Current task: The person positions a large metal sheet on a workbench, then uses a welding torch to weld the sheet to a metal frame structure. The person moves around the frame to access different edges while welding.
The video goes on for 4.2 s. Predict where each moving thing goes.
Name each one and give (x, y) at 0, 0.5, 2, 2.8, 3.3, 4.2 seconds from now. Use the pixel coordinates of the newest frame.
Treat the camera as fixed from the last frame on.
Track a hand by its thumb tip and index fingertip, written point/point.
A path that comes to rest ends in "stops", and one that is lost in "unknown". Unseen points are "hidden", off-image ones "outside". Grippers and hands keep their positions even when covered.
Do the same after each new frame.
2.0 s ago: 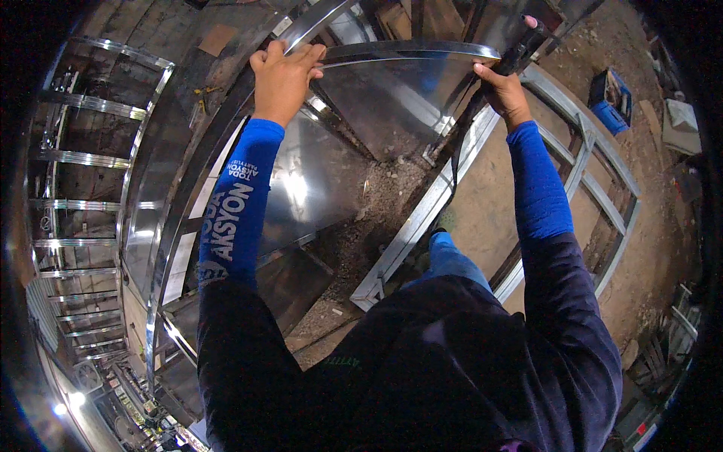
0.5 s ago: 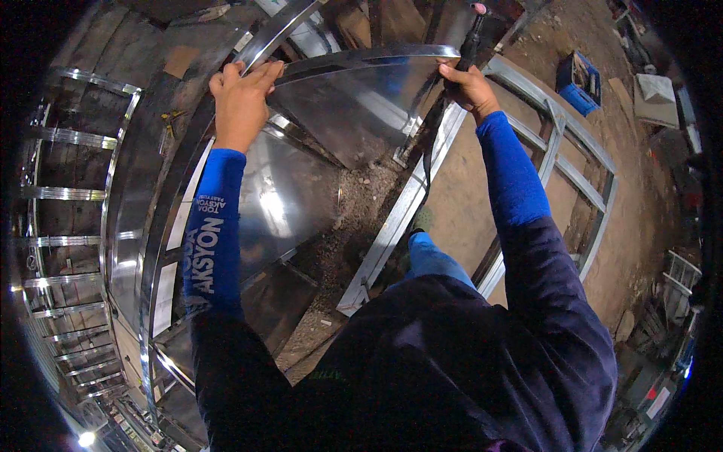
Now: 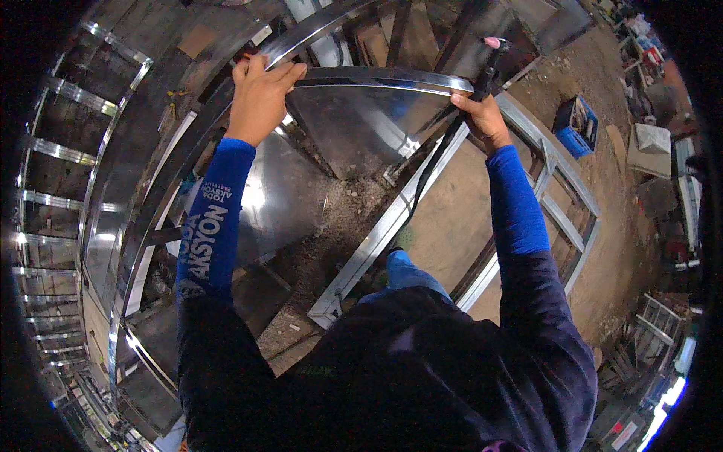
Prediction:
framed stainless steel door panel: (373, 122) (370, 122) (366, 123) (343, 170) (323, 187) (340, 162)
black welding torch with pink nozzle: (487, 75) (491, 88) (477, 86) (422, 148) (437, 165) (445, 130)
long black welding cable: (427, 175) (427, 170) (431, 177) hidden hidden (405, 227)
left hand: (285, 84)/(303, 65) (287, 88)/(303, 65) (308, 81)/(282, 91) (260, 103)/(247, 125) (252, 113)/(250, 137) (269, 128)/(261, 120)
right hand: (451, 96)/(450, 83) (448, 100)/(452, 90) (445, 93)/(448, 92) (430, 143)/(422, 111) (429, 148)/(415, 120) (436, 153)/(411, 122)

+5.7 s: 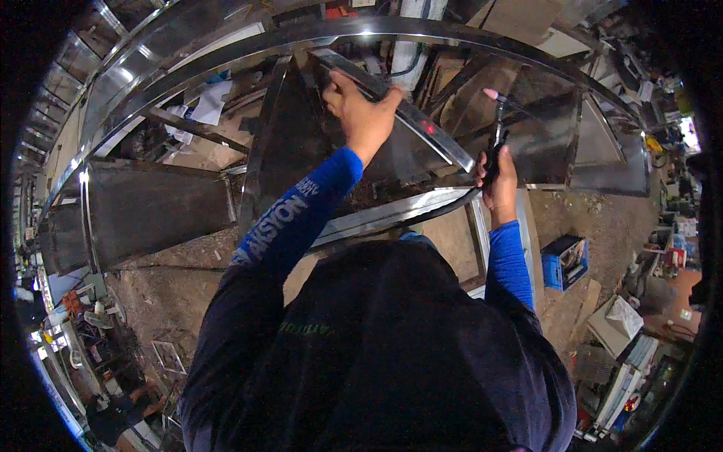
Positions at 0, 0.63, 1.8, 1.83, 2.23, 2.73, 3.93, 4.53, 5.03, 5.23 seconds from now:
framed stainless steel door panel: (384, 141) (368, 143) (354, 180) (354, 179) (339, 185) (338, 208) (367, 168) (372, 162) stops
black welding torch with pink nozzle: (497, 133) (400, 124) (398, 124) (396, 120) (381, 98) (373, 93) (355, 96) (339, 96) (318, 110) (311, 115)
left hand: (395, 93)/(329, 76) (349, 110)/(328, 94) (293, 128)/(278, 109) (294, 129)/(280, 110) (301, 107)/(282, 81) (303, 90)/(278, 64) (291, 96)/(290, 87) (306, 96)/(304, 95) (303, 108)/(306, 100) (308, 104)/(307, 101)
right hand: (500, 147)/(486, 152) (410, 135)/(406, 119) (412, 124)/(400, 124) (410, 121)/(396, 120) (385, 96)/(374, 98) (380, 97)/(366, 113) (377, 106)/(358, 103) (361, 114)/(342, 97) (339, 116)/(314, 108) (332, 121)/(308, 111)

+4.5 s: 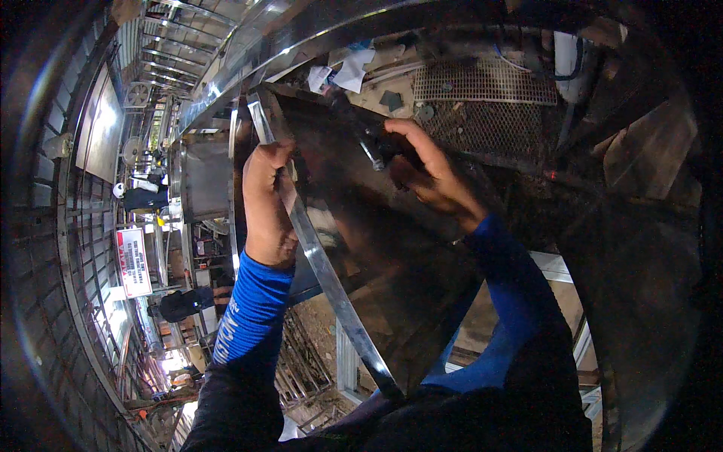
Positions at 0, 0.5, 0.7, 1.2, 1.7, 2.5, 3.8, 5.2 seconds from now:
framed stainless steel door panel: (373, 243) (375, 242) (373, 243) (375, 243) (376, 245) (376, 247) (470, 164) (466, 172)
black welding torch with pink nozzle: (367, 130) (346, 143) (343, 147) (339, 141) (343, 139) (349, 142) (593, 331) outside
long black welding cable: hidden hidden hidden hidden hidden hidden (456, 341) (261, 185)
left hand: (278, 152)/(289, 143) (286, 162)/(295, 148) (281, 162)/(291, 153) (282, 157)/(294, 146) (282, 157)/(290, 146) (281, 164)/(288, 151) (376, 88)/(378, 71) (374, 332)/(375, 330)
right hand: (392, 161)/(382, 127) (368, 157)/(353, 136) (364, 160)/(350, 138) (360, 156)/(346, 131) (361, 154)/(346, 132) (368, 156)/(348, 125) (571, 339)/(626, 301) outside

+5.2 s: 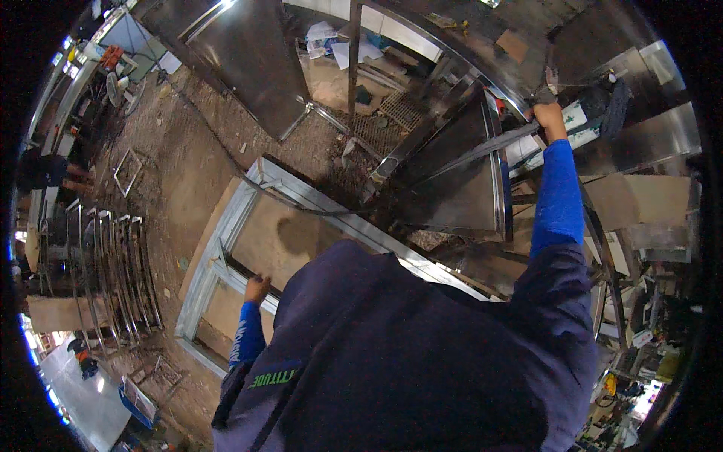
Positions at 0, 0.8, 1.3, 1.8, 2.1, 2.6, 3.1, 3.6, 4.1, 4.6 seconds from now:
black welding torch with pink nozzle: (546, 97) (585, 102) (476, 40) hidden hidden hidden hidden hidden hidden hidden
long black welding cable: (232, 158) (232, 158) (232, 158) (232, 158) (232, 158) (232, 158) (232, 158) (232, 158) (232, 158) (166, 78)
left hand: (270, 276)/(265, 275) (237, 296)/(233, 295) (192, 271)/(187, 272) (189, 278)/(189, 285) (192, 262)/(195, 269) (119, 153)/(123, 155) (126, 162)/(129, 167) (121, 136)/(122, 141) (125, 77)/(129, 80) (157, 82)/(160, 87)
right hand: (536, 105)/(539, 106) (579, 109)/(579, 118) (438, 76)/(447, 67) (157, 169)/(149, 165) (148, 135)/(149, 133) (230, 126)/(235, 127) (181, 102)/(185, 103) (134, 69)/(137, 69) (168, 74)/(171, 76) (170, 82)/(173, 81)

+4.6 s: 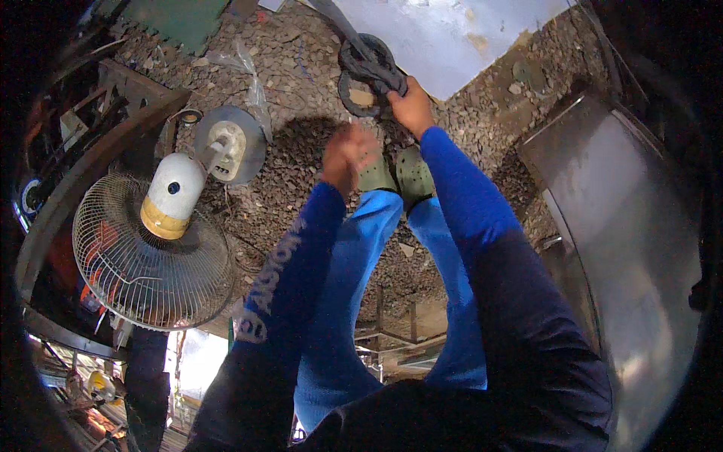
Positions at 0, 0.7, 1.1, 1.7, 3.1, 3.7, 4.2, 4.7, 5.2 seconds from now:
long black welding cable: (371, 72) (417, 118) (440, 128) (469, 50) (410, 140) stops
left hand: (353, 124)/(360, 124) (266, 117)/(254, 105) (301, 256)/(324, 273) (238, 263)/(210, 164) unknown
right hand: (390, 91)/(399, 82) (537, 186)/(551, 165) (508, 221)/(513, 197) (503, 310)/(514, 302) (592, 34)/(596, 43) unknown

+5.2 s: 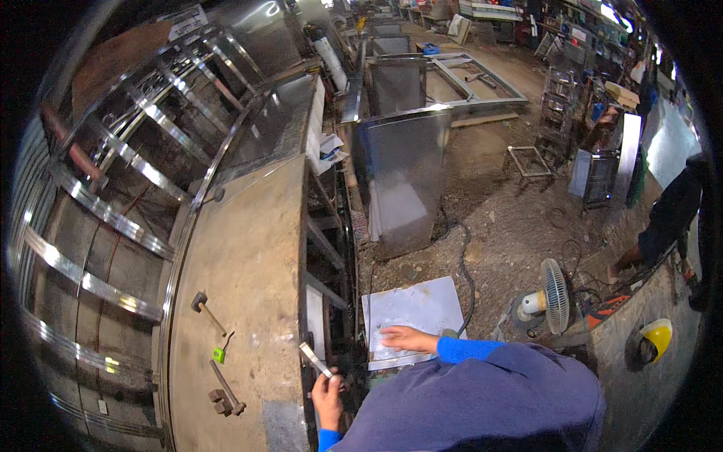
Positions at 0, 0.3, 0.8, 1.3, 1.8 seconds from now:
metal locking C-clamp pliers: (317, 363) (444, 284) (538, 228) (563, 196) hidden
left hand: (336, 377)/(335, 370) (430, 296)/(427, 300) (366, 330)/(361, 332) (479, 204)/(475, 207) (459, 215)/(454, 221)
right hand: (384, 341)/(380, 333) (444, 274)/(441, 275) (548, 246)/(532, 246) (560, 209)/(559, 215) (543, 189)/(546, 194)

